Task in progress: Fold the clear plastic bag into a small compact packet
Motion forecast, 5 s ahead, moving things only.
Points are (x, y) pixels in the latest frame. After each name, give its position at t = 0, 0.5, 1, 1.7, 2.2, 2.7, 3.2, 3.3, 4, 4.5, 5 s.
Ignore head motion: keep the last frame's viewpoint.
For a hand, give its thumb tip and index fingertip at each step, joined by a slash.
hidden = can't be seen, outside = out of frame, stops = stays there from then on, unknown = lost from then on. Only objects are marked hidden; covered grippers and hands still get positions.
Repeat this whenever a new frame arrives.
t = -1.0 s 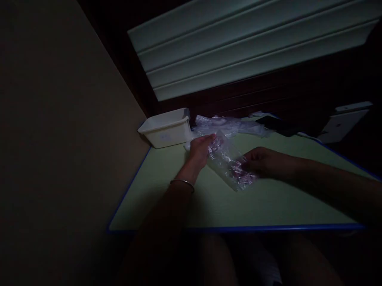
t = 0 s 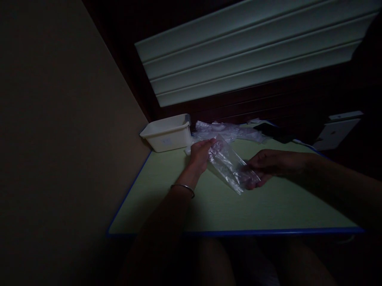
clear plastic bag: (233, 165) (244, 178) (243, 169) (240, 169) (240, 168) (238, 165) (239, 167) (239, 167) (243, 170) (239, 165) (236, 162)
left hand: (217, 139)/(216, 140) (235, 144)/(233, 148) (231, 140)/(232, 147) (234, 151)/(231, 152) (233, 150)/(231, 150) (233, 151)/(230, 151) (232, 153)/(231, 151) (232, 152)/(231, 152) (231, 152)/(230, 148) (231, 148)/(230, 148) (234, 151)/(230, 151)
right hand: (251, 166)/(244, 176) (239, 161)/(240, 167) (242, 151)/(244, 158) (243, 153)/(244, 157) (243, 152)/(247, 155) (243, 154)/(237, 153) (244, 152)/(242, 155) (244, 153)/(242, 156) (246, 150)/(242, 148) (250, 149)/(242, 149) (245, 146)/(244, 151)

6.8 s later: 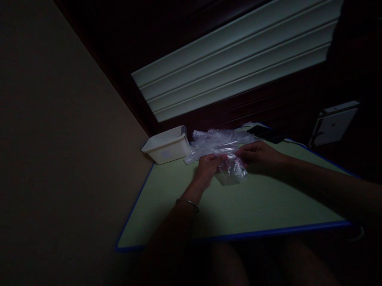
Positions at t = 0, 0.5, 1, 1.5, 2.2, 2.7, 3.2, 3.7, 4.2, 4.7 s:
clear plastic bag: (230, 164) (236, 175) (241, 185) (247, 193) (247, 178) (240, 168) (233, 162) (233, 164) (233, 166) (237, 164)
left hand: (229, 154)/(226, 158) (229, 157)/(230, 156) (236, 164)/(236, 169) (241, 168)/(241, 172) (226, 165)/(225, 173) (236, 163)/(237, 164) (231, 157)/(230, 160) (230, 156)/(229, 158) (229, 160)/(229, 154) (225, 165)/(229, 154)
right hand: (235, 155)/(240, 161) (237, 167)/(243, 173) (238, 167)/(245, 177) (237, 165)/(242, 170) (241, 152)/(248, 158) (241, 146)/(245, 152) (236, 156)/(238, 160) (236, 156)/(241, 159) (238, 155)/(237, 156) (244, 154)/(238, 155)

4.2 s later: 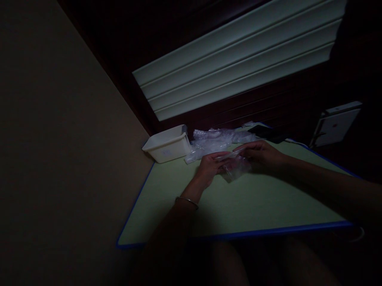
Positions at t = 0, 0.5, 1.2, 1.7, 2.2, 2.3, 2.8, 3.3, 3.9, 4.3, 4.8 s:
clear plastic bag: (234, 165) (238, 163) (239, 163) (237, 160) (234, 156) (234, 156) (236, 158) (234, 157) stops
left hand: (229, 159)/(229, 153) (225, 164)/(230, 153) (229, 156)/(231, 158) (230, 157)/(231, 156) (234, 159)/(234, 162) (233, 160)/(233, 162) (233, 161)/(233, 162) (231, 157)/(231, 159) (226, 151)/(222, 153) (222, 149)/(222, 151) (223, 150)/(223, 150)
right hand: (239, 154)/(238, 155) (245, 153)/(239, 154) (246, 146)/(240, 153) (241, 150)/(235, 147) (238, 150)/(243, 155) (238, 150)/(244, 155) (239, 146)/(240, 153) (237, 150)/(240, 155) (238, 147)/(242, 154) stops

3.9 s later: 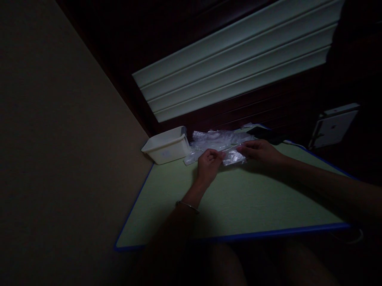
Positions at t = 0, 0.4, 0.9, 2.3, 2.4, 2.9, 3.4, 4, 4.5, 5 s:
clear plastic bag: (232, 156) (231, 157) (232, 158) (229, 154) (227, 154) (235, 161) (241, 167) (231, 155) (229, 156) (235, 161)
left hand: (226, 153)/(221, 155) (221, 151)/(221, 153) (223, 151)/(222, 152) (226, 154)/(226, 156) (225, 153)/(224, 155) (234, 159)/(232, 160) (239, 163)/(236, 166) (229, 155)/(228, 158) (226, 155)/(226, 157) (232, 159)/(231, 161)
right hand: (237, 148)/(241, 155) (236, 150)/(239, 156) (238, 148)/(239, 156) (235, 154)/(238, 162) (235, 156)/(237, 163) (236, 153)/(232, 150) (235, 156)/(235, 157) (234, 156)/(235, 161) (235, 154)/(239, 163) (236, 153)/(237, 159)

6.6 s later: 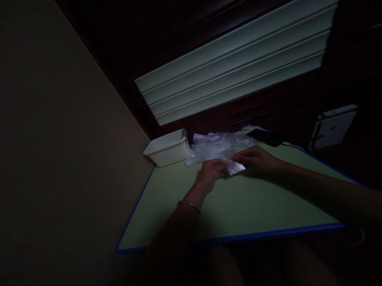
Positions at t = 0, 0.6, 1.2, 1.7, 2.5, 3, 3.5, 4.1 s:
right hand: (234, 159)/(237, 167) (235, 156)/(237, 160) (238, 146)/(242, 158) (235, 159)/(240, 168) (235, 155)/(241, 167) (235, 157)/(245, 165) (239, 145)/(241, 152) (236, 151)/(242, 159)

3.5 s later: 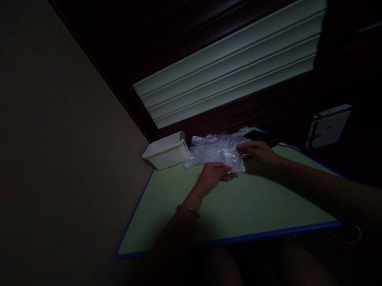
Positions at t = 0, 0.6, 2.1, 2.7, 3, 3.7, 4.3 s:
left hand: (233, 167)/(232, 170) (230, 165)/(231, 167) (225, 161)/(224, 161) (223, 164)/(224, 161) (220, 161)/(224, 161) (230, 164)/(225, 158) (232, 166)/(231, 170)
right hand: (236, 147)/(238, 154) (234, 152)/(239, 160) (234, 158)/(237, 163) (236, 158)/(234, 160) (239, 156)/(237, 160) (233, 160)/(236, 165) (234, 153)/(241, 162)

